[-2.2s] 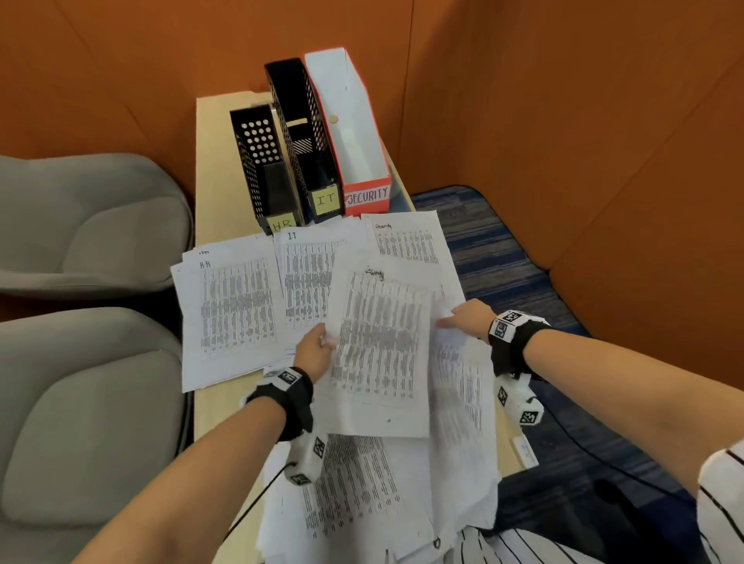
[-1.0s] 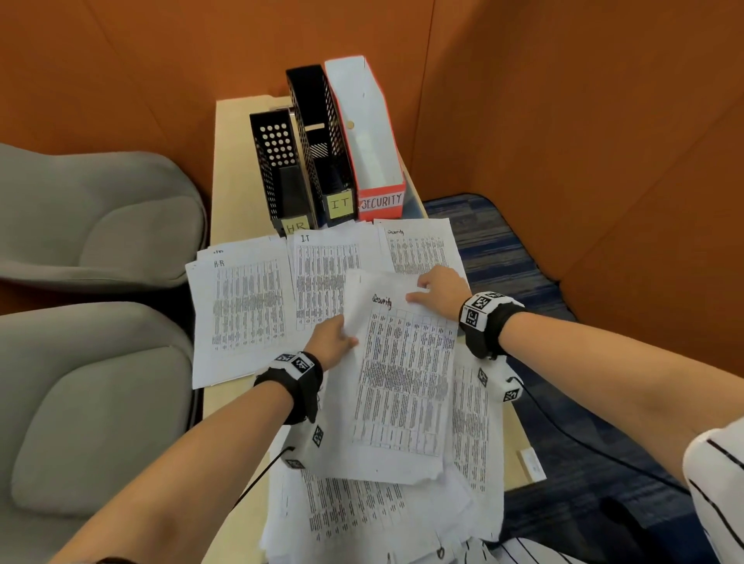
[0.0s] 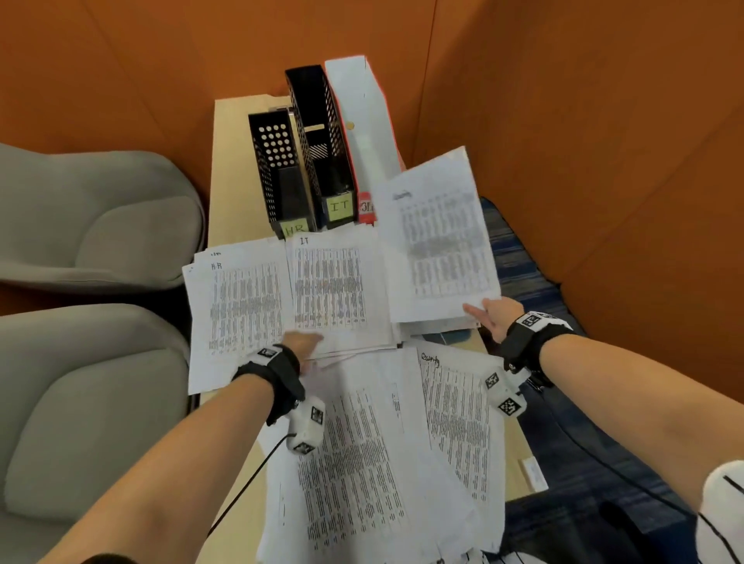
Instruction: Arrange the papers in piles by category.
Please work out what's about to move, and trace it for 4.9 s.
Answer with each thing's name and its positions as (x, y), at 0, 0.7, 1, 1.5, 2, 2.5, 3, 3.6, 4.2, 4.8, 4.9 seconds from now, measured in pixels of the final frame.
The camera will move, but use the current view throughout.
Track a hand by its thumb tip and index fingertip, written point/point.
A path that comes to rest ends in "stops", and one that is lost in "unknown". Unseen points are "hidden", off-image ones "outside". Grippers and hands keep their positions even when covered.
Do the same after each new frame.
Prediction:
Security printed sheets: (439, 242) (439, 275) (446, 273) (446, 276) (446, 276) (446, 276) (446, 276) hidden hidden hidden hidden
Security printed sheets: (349, 465) (349, 465) (358, 463) (373, 460) (382, 462) (383, 438) (362, 349) (442, 278) stops
Security printed sheets: hidden hidden hidden hidden hidden hidden (344, 477) (344, 477) (357, 468) (388, 374) (395, 374)
left hand: (322, 333)/(307, 340) (287, 409)/(274, 412) (299, 408)/(292, 410) (339, 418)/(302, 407) (356, 414)/(336, 419) (345, 404)/(317, 406) (299, 334)/(302, 332) (303, 418)/(279, 411) (327, 415)/(314, 416) (308, 409)/(307, 409) (304, 422)/(286, 415)
right hand: (482, 302)/(491, 297) (463, 308)/(467, 306) (458, 307)/(488, 287) (437, 349)/(443, 326) (421, 388)/(423, 364) (416, 352)/(408, 350) (403, 370)/(417, 373) (468, 288)/(474, 280) (409, 397)/(411, 378) (426, 345)/(424, 343) (434, 345)/(432, 343)

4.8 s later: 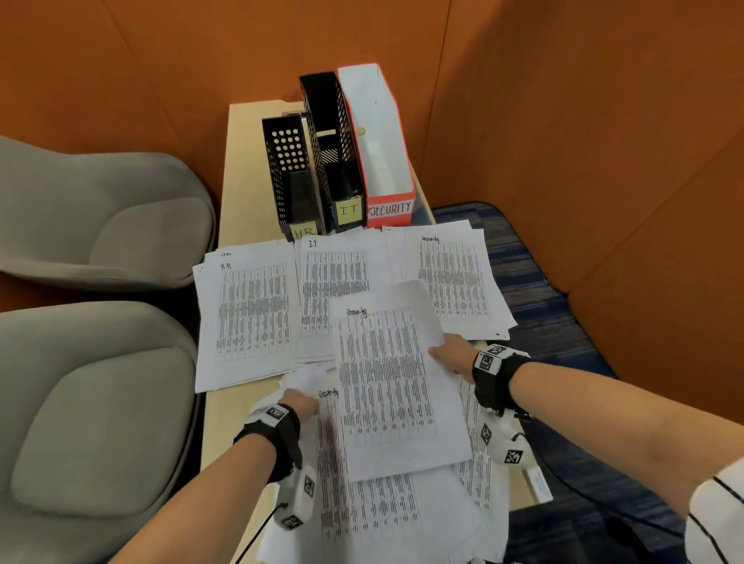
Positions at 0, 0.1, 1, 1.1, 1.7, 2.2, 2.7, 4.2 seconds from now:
Security printed sheets: (393, 378) (400, 379) (406, 293) (392, 293) (443, 276) (439, 283) (448, 273) (448, 273)
Security printed sheets: hidden hidden (369, 459) (369, 459) (369, 459) (372, 457) (368, 397) (373, 328)
left hand: (312, 410)/(311, 411) (308, 424)/(290, 416) (363, 311)/(355, 314) (346, 298)/(341, 295) (310, 397)/(299, 397) (315, 417)/(312, 413) (320, 348)/(315, 346) (336, 315)/(325, 316)
right hand: (431, 351)/(430, 349) (439, 351)/(437, 349) (440, 280)/(434, 277) (440, 284)/(435, 282) (487, 308)/(483, 300) (483, 292)/(481, 294) (404, 330)/(401, 339) (406, 284)/(421, 284)

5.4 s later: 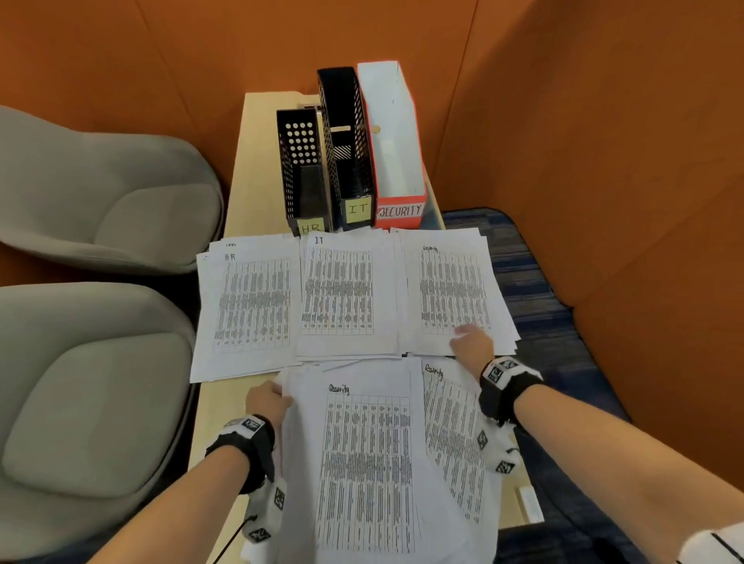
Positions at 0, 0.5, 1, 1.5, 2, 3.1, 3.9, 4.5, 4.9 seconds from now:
Security printed sheets: (366, 471) (369, 473) (367, 470) (380, 460) (342, 450) (275, 454) (451, 275) (492, 275) (492, 275)
Security printed sheet: (456, 440) (456, 440) (456, 440) (456, 440) (456, 440) (456, 440) (456, 440) (456, 440) (471, 428)
left hand: (289, 402)/(283, 399) (296, 398)/(287, 408) (289, 391)/(283, 395) (272, 385)/(279, 353) (296, 376)/(271, 389) (267, 364)/(283, 366) (362, 339)/(355, 329) (338, 415)/(278, 401) (317, 409)/(291, 394)
right hand: (456, 342)/(459, 331) (399, 399)/(416, 367) (415, 370)/(417, 371) (436, 355)/(430, 353) (406, 338)/(404, 338) (366, 387)/(375, 369) (469, 328)/(478, 326) (497, 367)/(526, 361) (477, 387)/(473, 383)

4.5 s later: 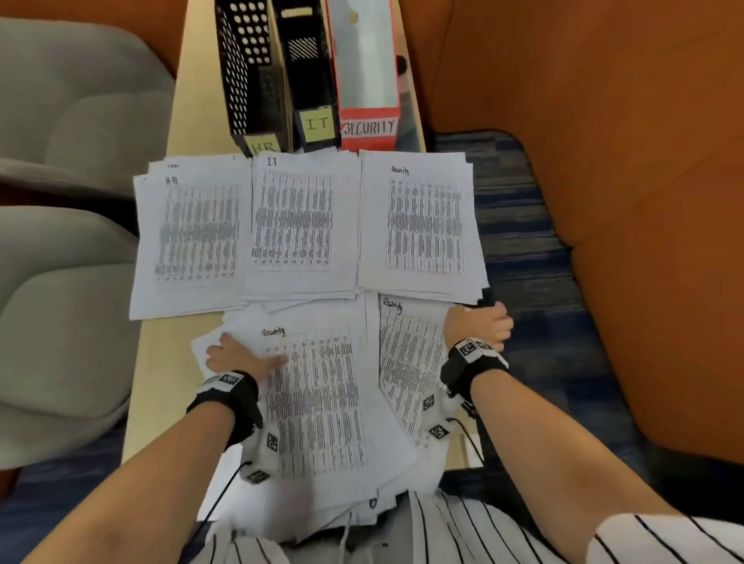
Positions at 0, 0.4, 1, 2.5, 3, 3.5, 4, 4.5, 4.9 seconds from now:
Security printed sheet: (415, 372) (414, 381) (346, 284) (409, 224) stops
Security printed sheets: (316, 401) (316, 401) (316, 401) (227, 353) (268, 370) (316, 387) (331, 368) (310, 367) (320, 369)
left hand: (286, 358)/(223, 341) (263, 351)/(235, 335) (315, 273)/(318, 270) (188, 379)/(193, 385) (208, 362)/(214, 362) (292, 348)/(286, 348) (248, 368)/(246, 362) (250, 351)/(259, 345) (285, 341)/(280, 325)
right hand: (460, 314)/(494, 309) (435, 335)/(433, 330) (360, 203)/(352, 179) (327, 331)/(326, 328) (372, 313)/(390, 298) (385, 305)/(379, 310) (446, 308)/(443, 306) (378, 301)/(383, 290) (352, 286)/(352, 287)

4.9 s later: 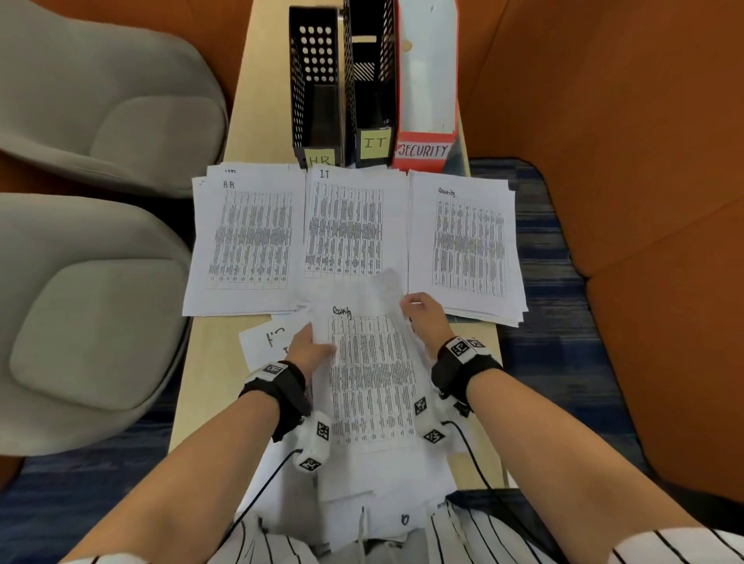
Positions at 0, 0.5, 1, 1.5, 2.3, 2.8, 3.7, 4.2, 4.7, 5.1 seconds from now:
Security printed sheets: (372, 378) (372, 351) (333, 279) (455, 241) (464, 240) stops
IT printed sheet: hidden (353, 480) (353, 480) (349, 418) (384, 391) (378, 412) (341, 245) (340, 230) stops
HR printed sheets: hidden hidden hidden hidden (314, 425) (325, 445) (362, 410) (375, 408) (398, 408) (367, 390)
left hand: (333, 348)/(327, 332) (334, 317)/(332, 297) (272, 264)/(251, 251) (285, 376)/(272, 345) (274, 323)/(282, 323) (301, 358)/(298, 351) (311, 350)/(290, 356) (317, 345)/(305, 346) (266, 347)/(273, 335) (296, 340)/(292, 341)
right hand: (404, 300)/(404, 301) (394, 314)/(419, 298) (396, 313)/(390, 310) (496, 298)/(510, 297) (407, 334)/(409, 331) (403, 346)/(408, 348) (390, 287)/(389, 287) (377, 319)/(380, 271) (394, 313)/(392, 316) (351, 309)/(353, 304)

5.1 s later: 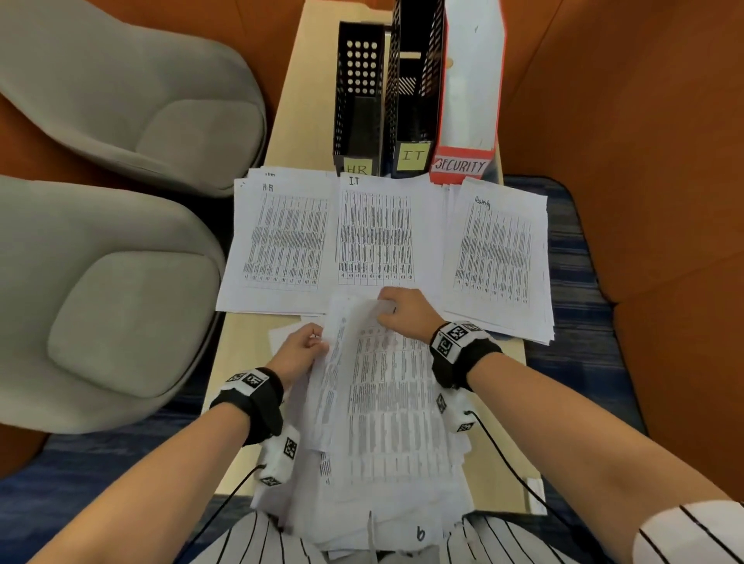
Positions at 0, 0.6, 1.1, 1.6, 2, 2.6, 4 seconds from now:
HR printed sheets: (393, 399) (321, 301) (282, 241) stops
printed sheets with large HR heading: (343, 444) (343, 444) (343, 444) (329, 402) (335, 410) (357, 408) (370, 401)
left hand: (325, 343)/(322, 344) (273, 271)/(265, 270) (236, 280)/(236, 269) (281, 347)/(279, 344) (276, 342)/(286, 344) (287, 338)/(293, 342) (324, 329)/(325, 324)
right hand: (381, 316)/(384, 312) (361, 305)/(378, 284) (321, 265)/(335, 247) (378, 347)/(407, 329) (382, 331)/(376, 316) (426, 332)/(419, 330) (410, 325)/(418, 328)

